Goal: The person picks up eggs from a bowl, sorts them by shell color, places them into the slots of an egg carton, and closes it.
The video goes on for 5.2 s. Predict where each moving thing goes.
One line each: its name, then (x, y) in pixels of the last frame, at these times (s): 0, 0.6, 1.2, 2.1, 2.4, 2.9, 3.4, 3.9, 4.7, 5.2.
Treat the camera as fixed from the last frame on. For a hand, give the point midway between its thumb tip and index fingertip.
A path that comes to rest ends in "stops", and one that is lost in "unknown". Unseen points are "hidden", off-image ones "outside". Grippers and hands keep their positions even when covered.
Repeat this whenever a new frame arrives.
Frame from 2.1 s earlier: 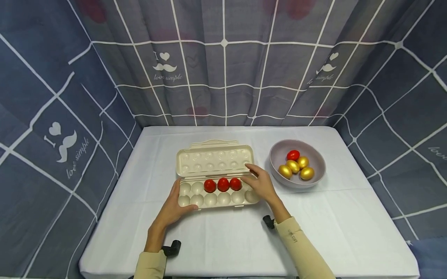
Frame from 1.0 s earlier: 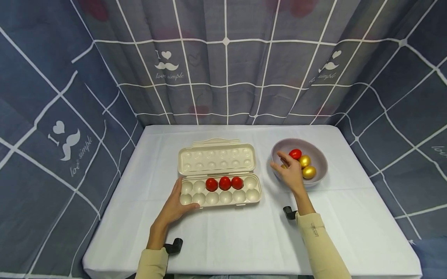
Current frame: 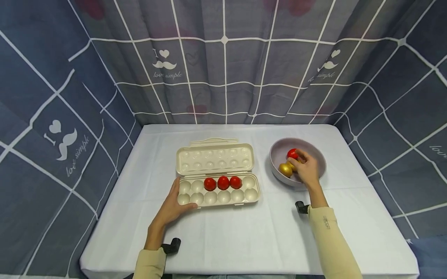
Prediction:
red egg: (293, 154) (292, 154) (290, 153) (277, 158) (276, 158) (277, 162) (278, 158) (281, 156) (281, 155) (268, 158)
right hand: (293, 155) (293, 153) (293, 153) (280, 158) (277, 160) (275, 162) (276, 158) (279, 155) (281, 155) (269, 157)

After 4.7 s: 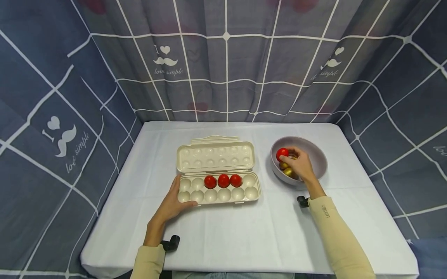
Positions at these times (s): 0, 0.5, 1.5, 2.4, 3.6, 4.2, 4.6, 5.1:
red egg: (282, 154) (269, 157) (250, 172) (248, 177) stops
right hand: (282, 154) (270, 156) (249, 172) (245, 177) stops

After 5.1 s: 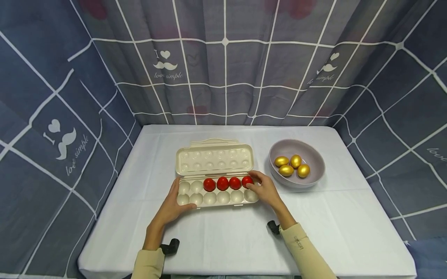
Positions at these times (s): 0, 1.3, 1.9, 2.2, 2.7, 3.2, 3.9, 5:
right hand: (246, 180) (260, 171) (275, 169) (284, 165) (295, 164) (289, 163) (288, 164) (280, 165)

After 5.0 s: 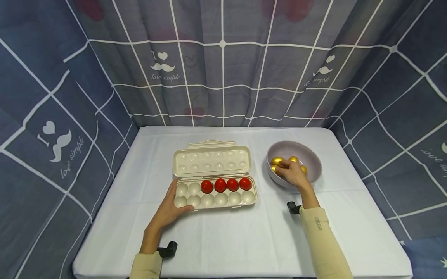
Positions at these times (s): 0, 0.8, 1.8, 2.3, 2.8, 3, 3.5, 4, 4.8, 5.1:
gold egg: (276, 169) (276, 168) (276, 166) (278, 165) (280, 163) (279, 164) (275, 166) (264, 169) (248, 176) (238, 181)
right hand: (278, 166) (276, 168) (276, 166) (279, 163) (281, 162) (280, 163) (275, 165) (265, 169) (247, 176) (237, 182)

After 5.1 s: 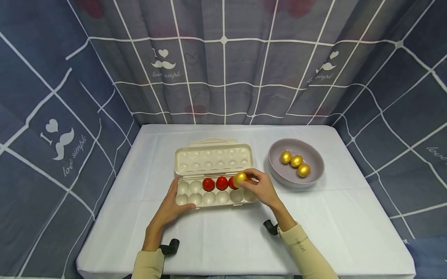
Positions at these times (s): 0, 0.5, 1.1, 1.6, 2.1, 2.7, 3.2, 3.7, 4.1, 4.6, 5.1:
gold egg: (240, 180) (220, 189) (209, 195) stops
right hand: (239, 180) (218, 189) (205, 196) (203, 199) (204, 199) (205, 198) (208, 194) (214, 190) (218, 188) (226, 184) (227, 184)

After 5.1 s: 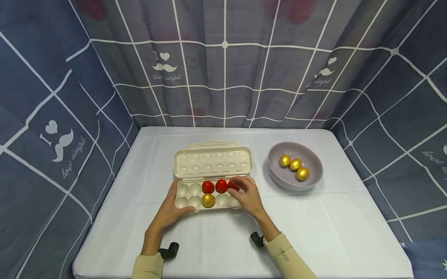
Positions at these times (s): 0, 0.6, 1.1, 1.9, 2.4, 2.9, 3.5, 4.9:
right hand: (228, 187) (236, 181) (251, 175) (277, 170) (281, 166) (282, 160) (284, 157) (280, 161)

